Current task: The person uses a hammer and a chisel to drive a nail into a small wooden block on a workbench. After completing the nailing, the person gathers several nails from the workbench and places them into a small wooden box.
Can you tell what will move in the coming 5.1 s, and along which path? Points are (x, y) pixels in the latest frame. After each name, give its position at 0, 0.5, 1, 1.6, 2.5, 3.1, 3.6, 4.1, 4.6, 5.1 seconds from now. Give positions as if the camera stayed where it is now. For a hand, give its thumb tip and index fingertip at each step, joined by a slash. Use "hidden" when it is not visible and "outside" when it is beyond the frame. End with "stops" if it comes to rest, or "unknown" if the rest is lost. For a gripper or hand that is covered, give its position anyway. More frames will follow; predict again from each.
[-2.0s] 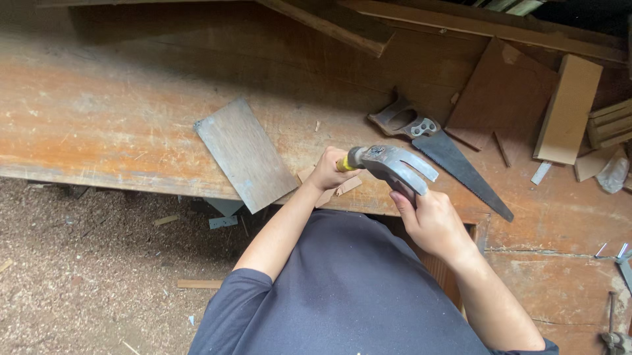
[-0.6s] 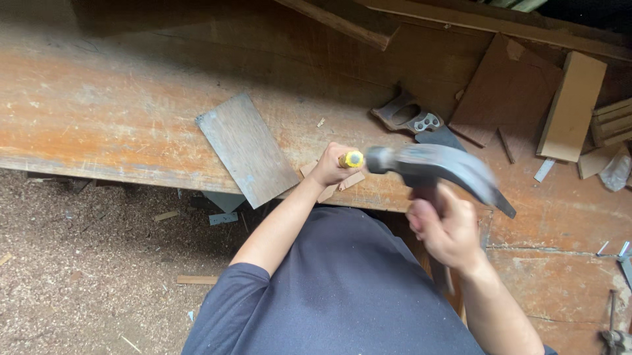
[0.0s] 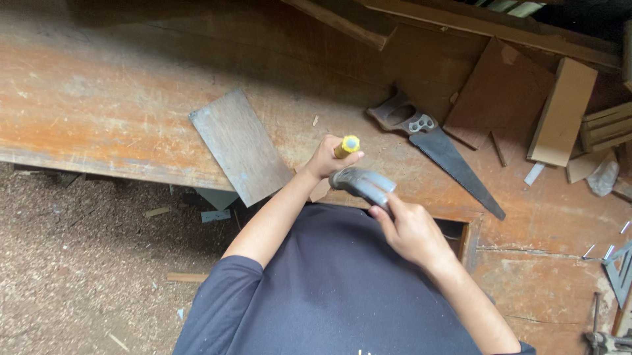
claw hammer with wooden handle: (367, 189) (523, 272) (394, 176) (481, 227) (367, 180) (371, 177) (371, 177) (372, 176) (419, 170) (359, 196)
yellow-handled chisel: (345, 149) (346, 156) (340, 163) (345, 156) (274, 130) (299, 148) (328, 159) (335, 159) (335, 170) (321, 178)
left hand: (361, 156)/(350, 160) (361, 162)/(356, 161) (358, 170)/(360, 162) (362, 162)/(357, 161) (286, 118)/(279, 135) (322, 148)/(312, 159) (354, 162)/(342, 166) (357, 160)/(343, 167) (350, 173)/(348, 169) (336, 182)/(338, 173)
right hand: (375, 214)/(379, 199) (497, 272)/(466, 238) (391, 198)/(394, 192) (436, 231)/(416, 214) (369, 191)/(374, 201) (373, 186)/(372, 190) (375, 186)/(374, 191) (372, 196)/(372, 189) (414, 202)/(416, 176) (368, 234)/(380, 213)

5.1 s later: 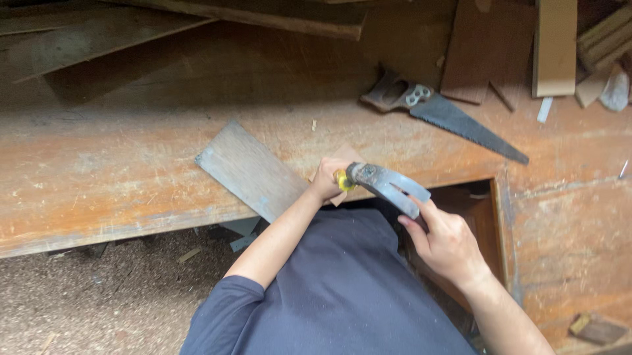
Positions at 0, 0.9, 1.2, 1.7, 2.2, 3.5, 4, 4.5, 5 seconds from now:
claw hammer with wooden handle: (385, 185) (362, 198) (358, 197) (408, 210) (389, 191) (448, 245) (389, 191) (406, 204) (388, 191)
yellow-handled chisel: (342, 179) (337, 165) (339, 163) (338, 170) (335, 165) (344, 168) (342, 172) (345, 175) (346, 180)
right hand: (406, 220)/(411, 196) (379, 231)/(384, 212) (369, 230)/(377, 214) (398, 232)/(402, 217) (402, 226)/(407, 207) (405, 246)/(411, 228) (397, 222)/(403, 213) (411, 229)/(413, 230) (400, 228)/(406, 217)

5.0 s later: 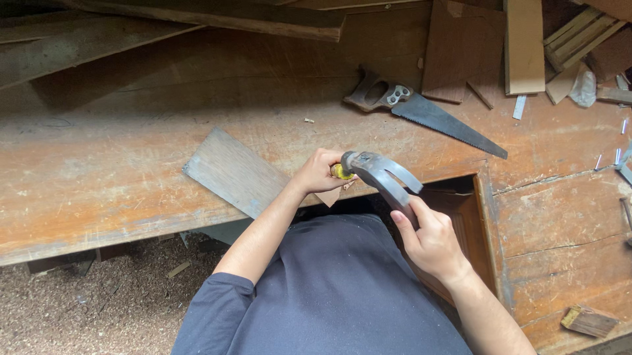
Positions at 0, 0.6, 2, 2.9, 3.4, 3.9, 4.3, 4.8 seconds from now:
claw hammer with wooden handle: (381, 177) (382, 179) (369, 170) (364, 166) (364, 165) (363, 165) (357, 148) (356, 146)
yellow-handled chisel: (339, 172) (334, 166) (334, 160) (297, 151) (299, 154) (318, 167) (301, 148) (301, 139)
small thin wooden piece: (331, 190) (331, 190) (331, 190) (331, 190) (331, 190) (331, 190) (327, 157) (326, 158)
left hand: (357, 177)/(359, 163) (353, 175)/(353, 161) (351, 165)/(344, 162) (318, 145)/(310, 158) (323, 148)/(316, 160) (338, 157)/(329, 166) (322, 136)/(315, 147) (317, 127)/(314, 139)
right hand: (395, 212)/(401, 202) (396, 213)/(402, 201) (377, 185)/(380, 186) (372, 181)/(374, 184) (372, 180)/(373, 181) (372, 180)/(374, 181) (364, 162)/(369, 161) (362, 161)/(367, 158)

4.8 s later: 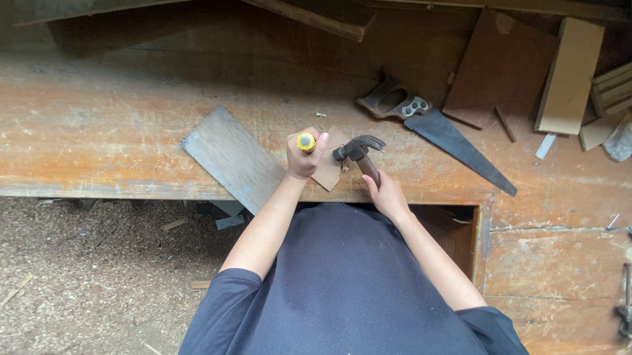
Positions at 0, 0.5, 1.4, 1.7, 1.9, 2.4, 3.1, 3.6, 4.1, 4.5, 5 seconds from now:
claw hammer with wooden handle: (362, 159) (492, 169) (446, 181) (373, 168) (360, 154) (380, 153) (375, 147) (359, 168) stops
yellow-handled chisel: (306, 143) (317, 145) (319, 147) (316, 148) (317, 150) (322, 151) (323, 153) (307, 145) (281, 130) (303, 125) (307, 124)
left hand: (325, 134)/(319, 146) (332, 140)/(323, 149) (334, 142)/(324, 151) (334, 145)/(327, 146) (332, 150)/(332, 143) (337, 144)/(332, 151) (337, 151)/(333, 147) (327, 143)/(318, 152) (299, 120)/(289, 137) (324, 121)/(316, 133) (328, 120)/(320, 132)
right hand: (364, 176)/(371, 173) (437, 198)/(443, 176) (441, 226)/(421, 199) (370, 191)/(374, 175) (369, 188)/(377, 171) (385, 194)/(391, 168) (378, 180)/(382, 179) (361, 186)/(366, 192) (362, 186)/(367, 187) stops

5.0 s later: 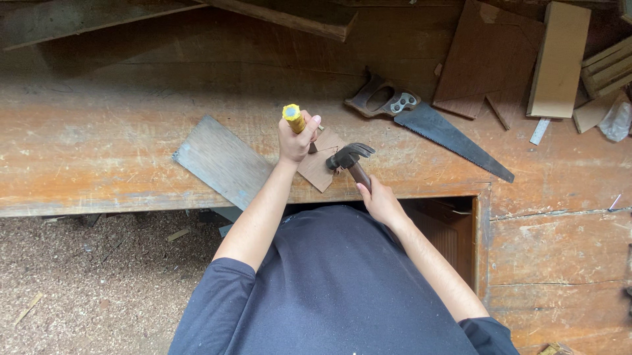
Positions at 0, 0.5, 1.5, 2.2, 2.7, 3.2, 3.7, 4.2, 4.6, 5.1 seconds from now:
claw hammer with wooden handle: (354, 166) (353, 165) (342, 172) (489, 207) (359, 169) (500, 219) (350, 161) (443, 203) (354, 164) (538, 234)
yellow-handled chisel: (297, 124) (307, 124) (319, 144) (320, 148) (315, 144) (318, 146) (319, 137) (321, 149) stops
left hand: (318, 119)/(312, 131) (325, 121)/(319, 135) (337, 140)/(328, 148) (337, 142)/(327, 150) (336, 138)/(323, 149) (336, 142)/(326, 149) (338, 149)/(328, 146) (339, 143)/(329, 150) (341, 151)/(334, 147) (339, 143)/(332, 149)
right hand: (360, 184)/(365, 182) (357, 184)/(363, 181) (369, 203)/(370, 182) (401, 197)/(407, 183) (365, 198)/(367, 173) (441, 237)/(410, 217) (359, 189)/(367, 176) (388, 207)/(392, 193) (359, 191)/(367, 170) (444, 219)/(432, 205)

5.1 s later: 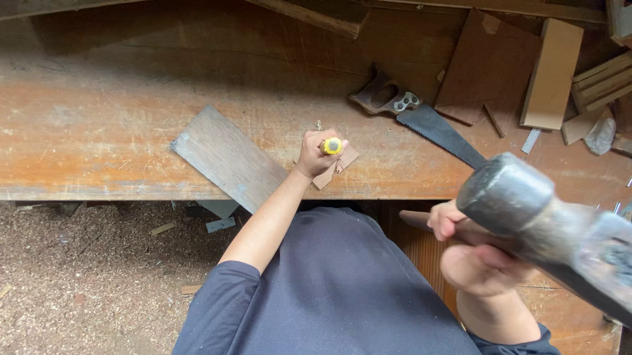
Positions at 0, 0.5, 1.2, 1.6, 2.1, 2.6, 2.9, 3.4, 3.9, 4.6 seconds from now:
claw hammer with wooden handle: (548, 242) (376, 156) (369, 163) (380, 149) (363, 168) (359, 168) (359, 169) (358, 169) (373, 163) (357, 176)
yellow-handled chisel: (331, 147) (324, 143) (324, 148) (326, 145) (328, 141) (269, 119) (317, 130) (331, 134) (338, 146) (340, 142)
left hand: (348, 142)/(340, 148) (342, 146)/(342, 141) (347, 149)/(341, 148) (343, 148)/(346, 138) (347, 155)/(332, 154) (280, 110)/(270, 124) (340, 131)/(328, 142) (353, 139)/(340, 147) (356, 153)/(342, 156) (347, 155)/(341, 153)
right hand: (455, 223)/(444, 208) (377, 185)/(386, 170) (378, 189)/(385, 168) (387, 183)/(392, 161) (369, 189)/(369, 186) (362, 183)/(365, 184) (362, 183)/(364, 181) (361, 184)/(363, 179) (374, 179)/(373, 177) (364, 204)/(374, 183)

